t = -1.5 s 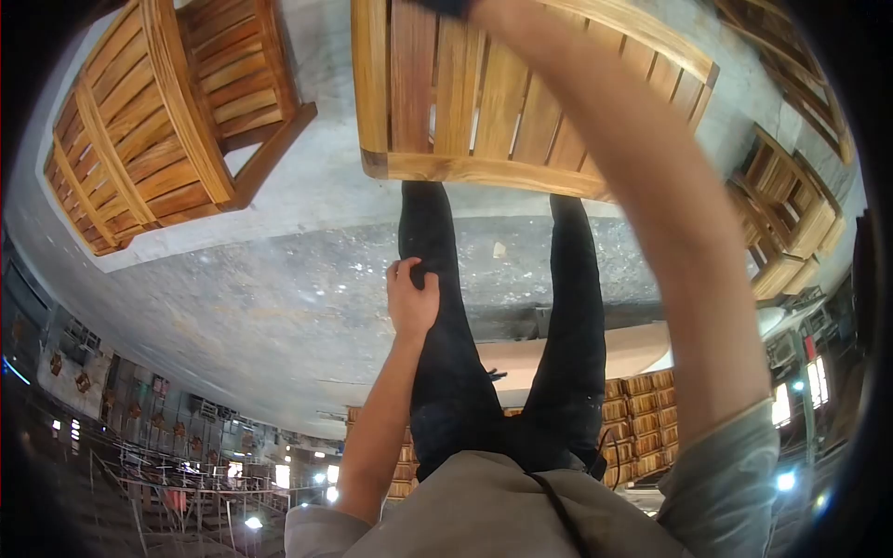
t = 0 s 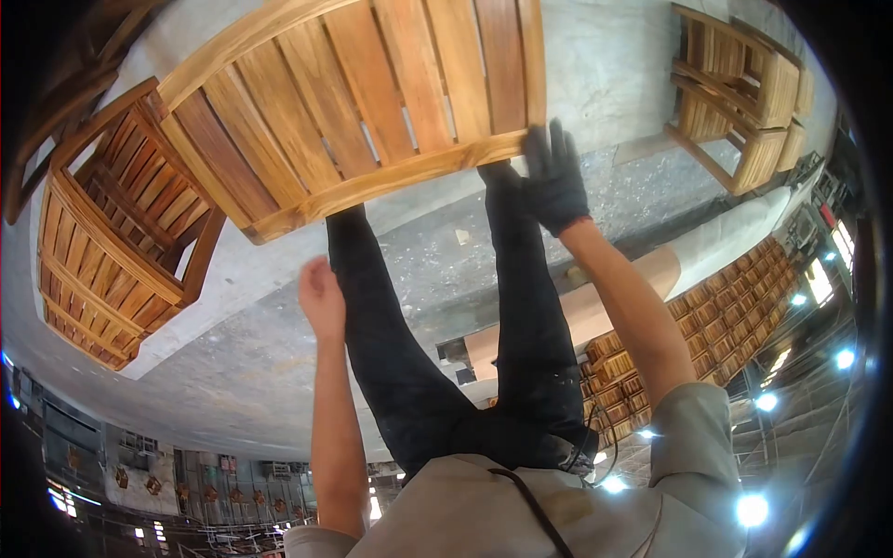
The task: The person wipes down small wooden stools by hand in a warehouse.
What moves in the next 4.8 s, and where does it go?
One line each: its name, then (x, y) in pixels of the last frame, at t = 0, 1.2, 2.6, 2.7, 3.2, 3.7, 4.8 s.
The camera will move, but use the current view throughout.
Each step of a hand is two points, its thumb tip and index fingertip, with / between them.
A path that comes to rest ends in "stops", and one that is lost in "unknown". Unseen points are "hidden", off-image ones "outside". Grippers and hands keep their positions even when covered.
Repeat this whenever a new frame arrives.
small slatted wooden stool: (363, 105) (400, 136) (390, 152) (384, 153) (383, 161) (358, 179) (344, 200)
left hand: (325, 266)/(326, 260) (410, 228)/(379, 204) (408, 264)/(392, 247) (410, 266)/(397, 245) (410, 257)/(396, 244) (413, 259)/(404, 251) (396, 274)/(391, 260)
right hand: (533, 170)/(528, 135) (507, 117)/(533, 73) (498, 113)/(519, 56) (522, 157)/(535, 84) (473, 56)/(482, 25) (448, 40)/(435, 25) (245, 110)/(246, 109)

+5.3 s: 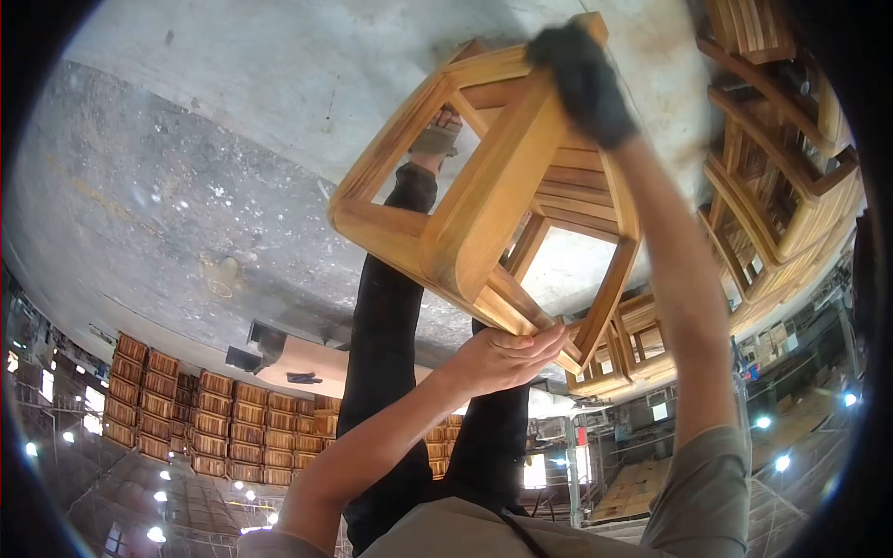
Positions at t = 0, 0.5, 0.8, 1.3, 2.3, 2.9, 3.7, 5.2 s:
small slatted wooden stool: (500, 195) (522, 188) (633, 266) (541, 209) (727, 341) (713, 330) (721, 331) (717, 341)
left hand: (542, 350)/(550, 336) (537, 353)/(555, 341) (560, 387)/(580, 366) (390, 204)/(401, 193) (697, 409)/(685, 378) (688, 412)/(676, 391) (665, 408)/(654, 389) (659, 409)/(652, 394)
right hand: (554, 64)/(541, 55) (385, 262)/(458, 250) (414, 206)/(440, 179) (479, 317)/(505, 244) (702, 386)/(691, 368) (792, 234)/(792, 213) (797, 168)/(784, 150) (730, 302)/(734, 287)

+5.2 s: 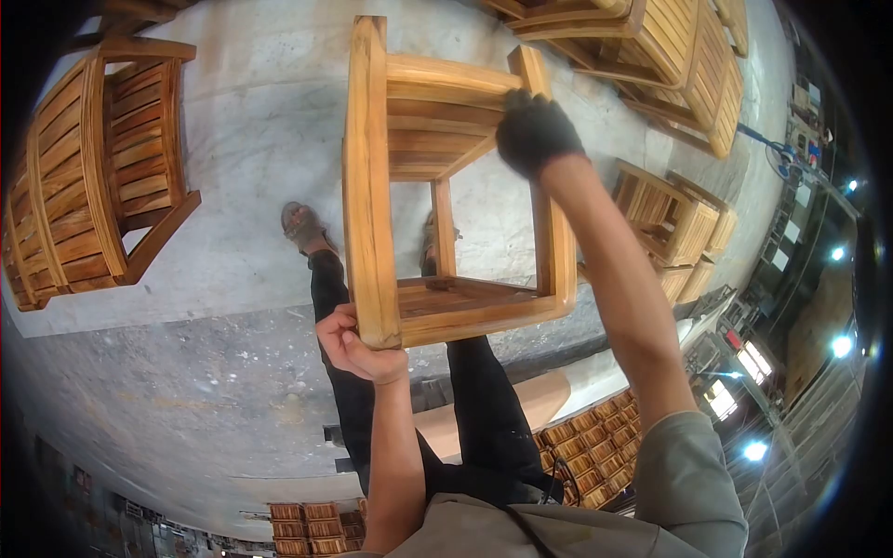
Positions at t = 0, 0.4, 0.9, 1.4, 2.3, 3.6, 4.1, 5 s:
small slatted wooden stool: (453, 195) (417, 206) (408, 200) (386, 235) (393, 230) (374, 237) (309, 268) (266, 271)
left hand: (346, 329)/(351, 318) (329, 307)/(328, 281) (337, 290)/(354, 293) (319, 311)/(337, 290) (246, 234)/(256, 235) (228, 295)/(239, 266) (241, 309)/(255, 294) (242, 308)/(256, 296)
right hand: (513, 128)/(513, 110) (358, 336)/(396, 284) (330, 259)/(393, 157) (432, 238)/(455, 192) (512, 217)/(509, 221) (397, 318)/(383, 254) (252, 230)/(239, 209) (262, 141)/(270, 144)

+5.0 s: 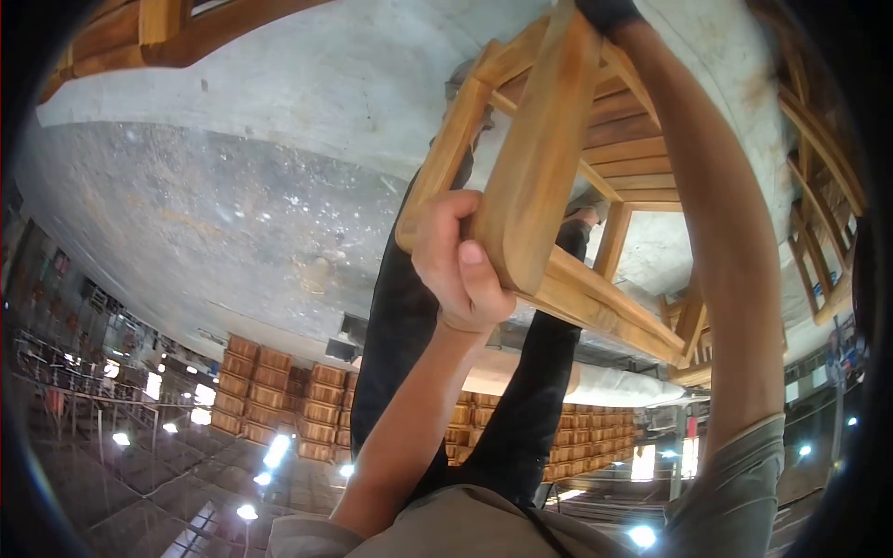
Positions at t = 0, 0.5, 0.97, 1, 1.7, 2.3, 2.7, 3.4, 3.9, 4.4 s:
small slatted wooden stool: (558, 195) (503, 179) (471, 183) (475, 182) (560, 221) (637, 274) (660, 266) (500, 164) (455, 108) (448, 119)
left hand: (470, 240)/(476, 207) (475, 234)/(473, 207) (471, 238)/(471, 210) (473, 237)/(472, 209) (471, 243)/(475, 211) (467, 255)/(484, 215) (471, 265)/(491, 222) (451, 204)/(453, 207) (446, 183)/(447, 195) (440, 179)/(444, 193)
right hand: outside (550, 25)/(540, 30) (519, 82)/(515, 103) (502, 104)/(501, 128) (474, 287)/(488, 155) (607, 362)/(643, 351) (622, 361)/(658, 354) (526, 181)/(516, 151) outside (485, 134)/(489, 130)

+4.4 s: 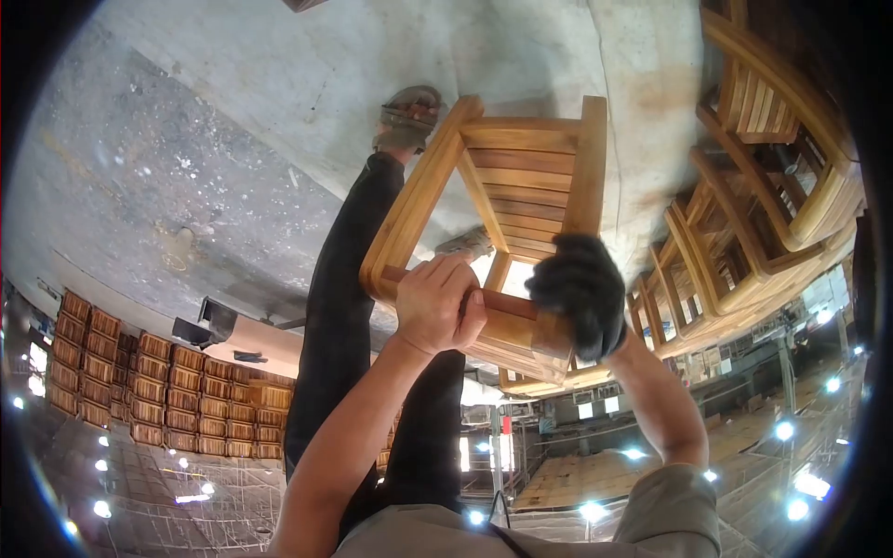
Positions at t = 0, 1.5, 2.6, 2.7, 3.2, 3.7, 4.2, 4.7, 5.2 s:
small slatted wooden stool: (495, 237) (588, 342) (579, 337) (575, 347) (528, 322) (505, 305) (635, 359) (649, 98) (836, 204)
left hand: (482, 288)/(469, 290) (434, 297)/(428, 296) (428, 298)/(426, 292) (423, 300)/(421, 295) (437, 298)/(438, 294) (444, 299)/(441, 295) (360, 234)/(402, 231) (388, 118)/(434, 107) (258, 345)/(251, 339)
right hand: (557, 303)/(548, 289) (584, 345)/(581, 338) (608, 118)/(599, 124) (594, 143)/(585, 144) (581, 368)/(577, 356) (516, 347)/(524, 334) (773, 315)/(773, 294) unknown

